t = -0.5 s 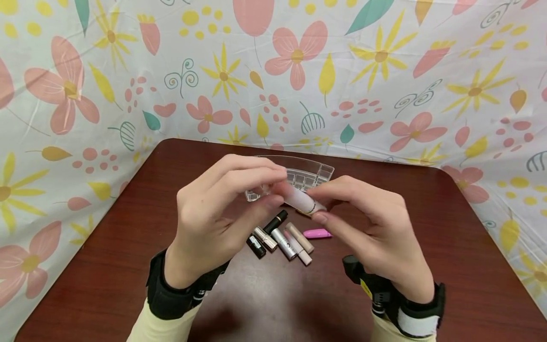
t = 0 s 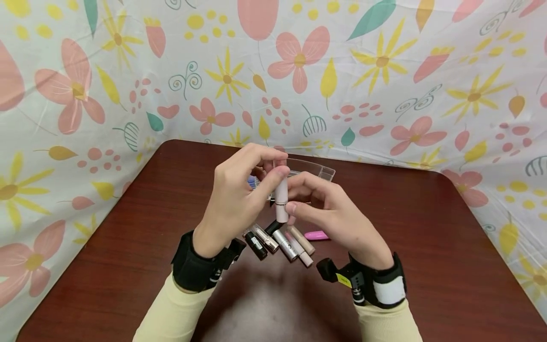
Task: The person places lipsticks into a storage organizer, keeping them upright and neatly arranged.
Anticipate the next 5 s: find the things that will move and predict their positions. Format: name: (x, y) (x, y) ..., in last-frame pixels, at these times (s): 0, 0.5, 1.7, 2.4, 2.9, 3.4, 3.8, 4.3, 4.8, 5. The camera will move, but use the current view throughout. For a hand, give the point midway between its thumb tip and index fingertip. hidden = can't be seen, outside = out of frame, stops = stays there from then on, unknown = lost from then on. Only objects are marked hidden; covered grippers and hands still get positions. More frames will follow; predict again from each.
pale pink gradient lipstick: (281, 192) (281, 190) (295, 183) (291, 186) (289, 192) (288, 193) (286, 191) (292, 189) (283, 165) (276, 160)
left hand: (295, 166) (292, 166) (307, 184) (308, 184) (306, 191) (308, 191) (303, 188) (267, 180) stops
right hand: (290, 203) (285, 185) (301, 174) (297, 173) (294, 182) (295, 180) (294, 181) (299, 177) (290, 158) (285, 154)

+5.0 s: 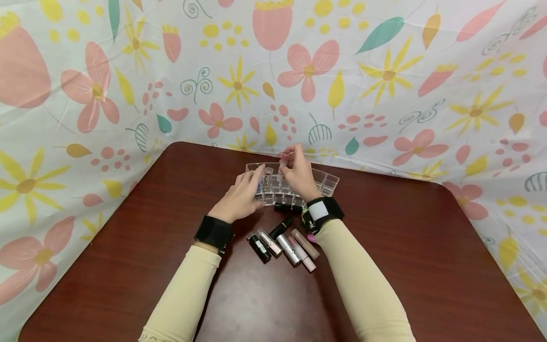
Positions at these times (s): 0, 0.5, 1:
right hand: (292, 159) (285, 170) (285, 176)

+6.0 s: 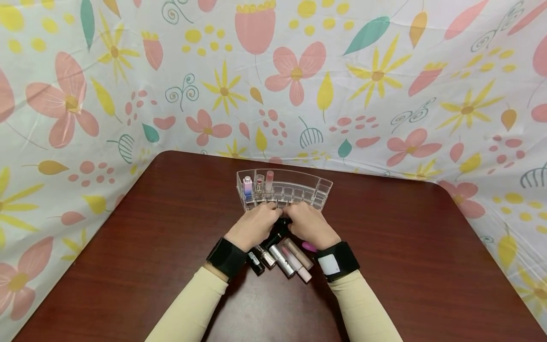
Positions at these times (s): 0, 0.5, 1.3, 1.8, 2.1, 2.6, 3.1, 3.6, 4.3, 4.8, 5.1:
black lipstick with gold band: (283, 220) (288, 198) (300, 200) (302, 205) (302, 204) (302, 203) (297, 202) (291, 194) (287, 193) stops
left hand: (285, 220) (290, 197) (297, 199) (296, 204) (295, 204) (295, 205) (310, 202) (307, 196) (303, 191) stops
right hand: (298, 223) (301, 201) (325, 205) (326, 211) (326, 211) (327, 203) (319, 182) (300, 181) (294, 183) stops

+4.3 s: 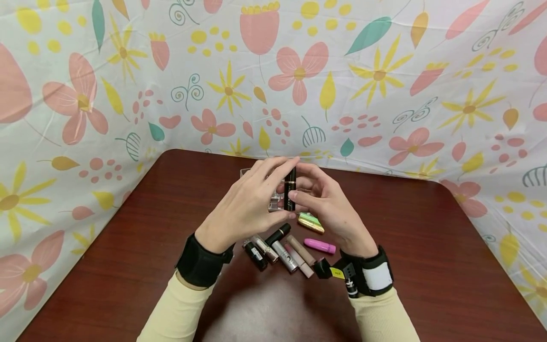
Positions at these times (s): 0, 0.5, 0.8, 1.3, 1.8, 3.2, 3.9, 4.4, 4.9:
black lipstick with gold band: (290, 188) (290, 189) (289, 188) (289, 186) (289, 186) (282, 193) (286, 189) (282, 179) (282, 182)
left hand: (305, 187) (306, 189) (305, 189) (303, 188) (302, 191) (289, 196) (290, 196) (279, 207) (278, 210)
right hand: (296, 180) (296, 179) (296, 179) (297, 178) (296, 182) (293, 180) (292, 177) (288, 170) (287, 177)

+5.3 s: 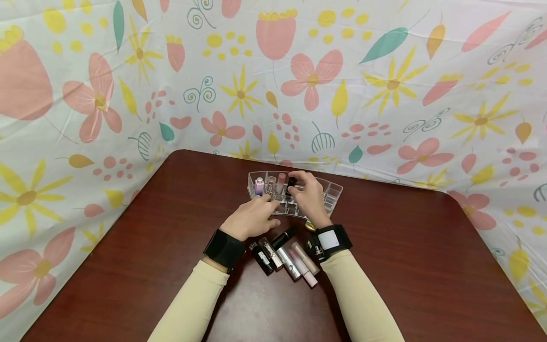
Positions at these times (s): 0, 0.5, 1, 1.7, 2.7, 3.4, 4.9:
black lipstick with gold band: (285, 237) (285, 237) (285, 237) (285, 237) (289, 239) (292, 214) (320, 192)
left hand: (288, 215) (291, 204) (299, 201) (301, 207) (287, 239) (297, 215) (321, 184)
right hand: (296, 181) (307, 179) (323, 199) (304, 211) (295, 237) (302, 219) (324, 197)

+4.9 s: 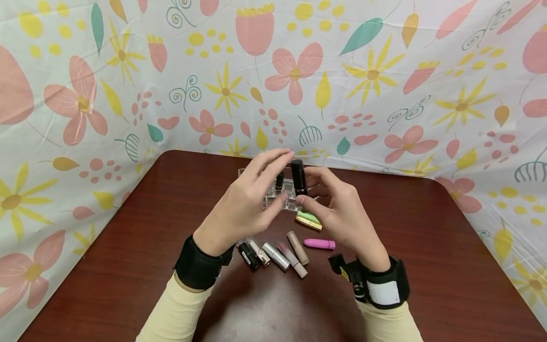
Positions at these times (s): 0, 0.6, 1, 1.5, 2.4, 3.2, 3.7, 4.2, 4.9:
black lipstick with gold band: (299, 182) (295, 186) (296, 191) (295, 191) (293, 191) (293, 193) (309, 187) (315, 176) (296, 173)
left hand: (300, 175) (304, 185) (309, 190) (311, 189) (311, 189) (309, 195) (278, 183) (260, 183) (257, 187)
right hand: (305, 187) (304, 181) (306, 175) (307, 174) (299, 183) (300, 184) (316, 179) (323, 169) (303, 167)

